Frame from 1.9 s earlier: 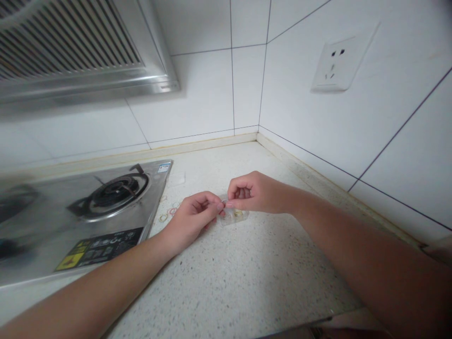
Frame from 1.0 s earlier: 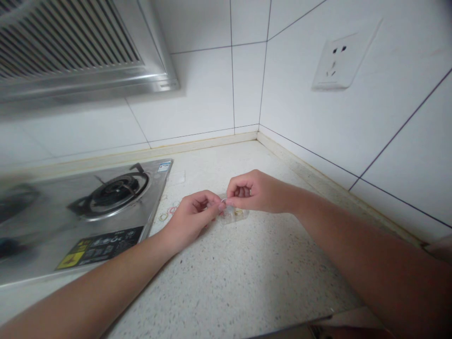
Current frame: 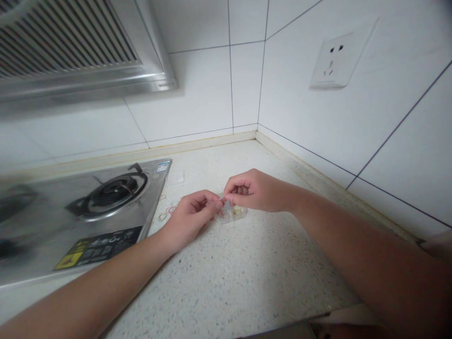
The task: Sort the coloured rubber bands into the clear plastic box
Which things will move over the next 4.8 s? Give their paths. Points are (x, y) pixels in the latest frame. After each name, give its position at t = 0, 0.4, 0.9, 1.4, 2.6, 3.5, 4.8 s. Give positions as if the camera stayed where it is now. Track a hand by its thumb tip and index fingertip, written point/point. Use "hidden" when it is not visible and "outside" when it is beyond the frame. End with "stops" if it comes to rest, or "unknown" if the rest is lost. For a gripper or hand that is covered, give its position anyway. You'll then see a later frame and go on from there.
left hand: (225, 202)/(222, 208) (224, 202)/(221, 207) (221, 198)/(220, 203) (222, 199)/(221, 204) (223, 200)/(221, 210) (226, 207)/(223, 210) (227, 213)/(225, 214)

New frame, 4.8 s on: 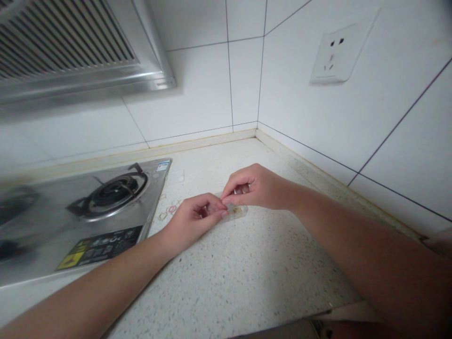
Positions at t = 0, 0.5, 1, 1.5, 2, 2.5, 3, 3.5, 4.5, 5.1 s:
left hand: (227, 211)/(225, 212) (227, 209)/(224, 211) (226, 208)/(222, 213) (225, 203)/(222, 208) (224, 206)/(222, 211) (225, 205)/(222, 211) (225, 203)/(222, 206) (224, 198)/(219, 200) (217, 201)/(220, 201) (168, 167)/(170, 165)
right hand: (225, 204)/(222, 203) (223, 204)/(220, 204) (225, 203)/(223, 203) (226, 205)/(230, 202) (227, 205)/(231, 204) (229, 202)/(229, 204) (227, 199)/(228, 202) (234, 177)/(235, 179) (233, 189)/(236, 192) (239, 180)/(239, 184)

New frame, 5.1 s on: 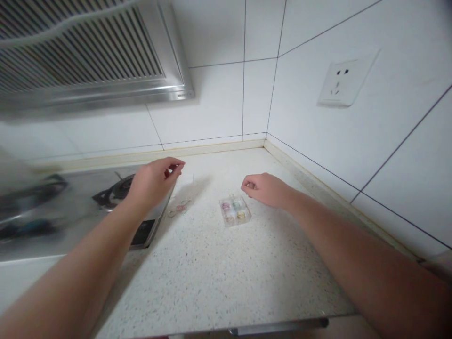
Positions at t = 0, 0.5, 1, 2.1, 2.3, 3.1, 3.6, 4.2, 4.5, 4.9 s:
white rubber band: hidden (173, 198) (174, 196) (227, 201) (227, 201) (228, 205) (229, 204) (240, 188) (240, 186) (241, 184)
left hand: (182, 170)/(183, 168) (174, 194)/(171, 195) (173, 195)/(171, 197) (227, 201)/(223, 207) (228, 205)/(224, 208) (229, 209)/(225, 210) (229, 207)/(226, 211) (230, 213)/(227, 217) stops
right hand: (244, 187)/(244, 191) (244, 190)/(244, 192) (243, 191)/(244, 193) (229, 204)/(230, 203) (229, 207)/(232, 205) (230, 209)/(234, 205) (230, 206)/(234, 204) (234, 192)/(235, 190) (234, 187)/(233, 189) (237, 182)/(234, 186)

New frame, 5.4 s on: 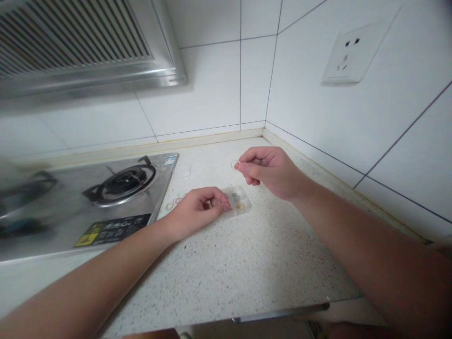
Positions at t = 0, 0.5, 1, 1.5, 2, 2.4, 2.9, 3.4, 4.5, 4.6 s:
white rubber band: (235, 165) (237, 162) (244, 164) (242, 162) (236, 165) (232, 169) (229, 205) hidden hidden hidden
left hand: (229, 207)/(226, 210) (230, 206)/(226, 211) (229, 207)/(226, 211) (229, 208)/(227, 213) (229, 210)/(227, 214) (220, 192)/(218, 196) (215, 186)/(213, 191) (204, 177)/(204, 182) (180, 199)/(180, 200) (180, 200)/(180, 200)
right hand: (235, 168)/(237, 170) (237, 164)/(237, 166) (237, 162)/(232, 165) (239, 160)/(236, 167) (238, 162)/(236, 169) (233, 168)/(232, 174) (231, 204)/(230, 207) (236, 193)/(241, 198) (239, 187)/(240, 192) (238, 187)/(240, 192)

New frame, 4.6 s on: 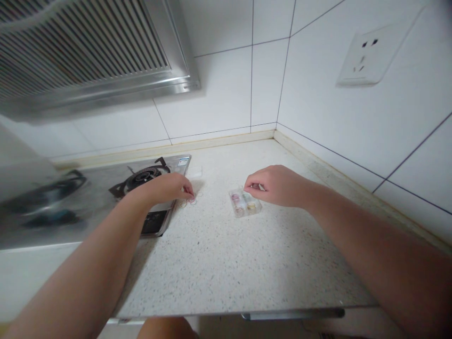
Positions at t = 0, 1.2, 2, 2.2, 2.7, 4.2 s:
pale pink rubber band: (192, 201) (226, 192) (236, 193) stops
left hand: (192, 199)/(192, 200) (225, 188)/(222, 193) (236, 189)/(233, 195) (237, 191)/(234, 196) (239, 196)/(236, 201) (241, 199)/(236, 199)
right hand: (249, 189)/(250, 194) (249, 191)/(250, 196) (239, 196)/(240, 198) (240, 197)/(239, 198) (240, 194)/(241, 196) (241, 194)/(242, 196)

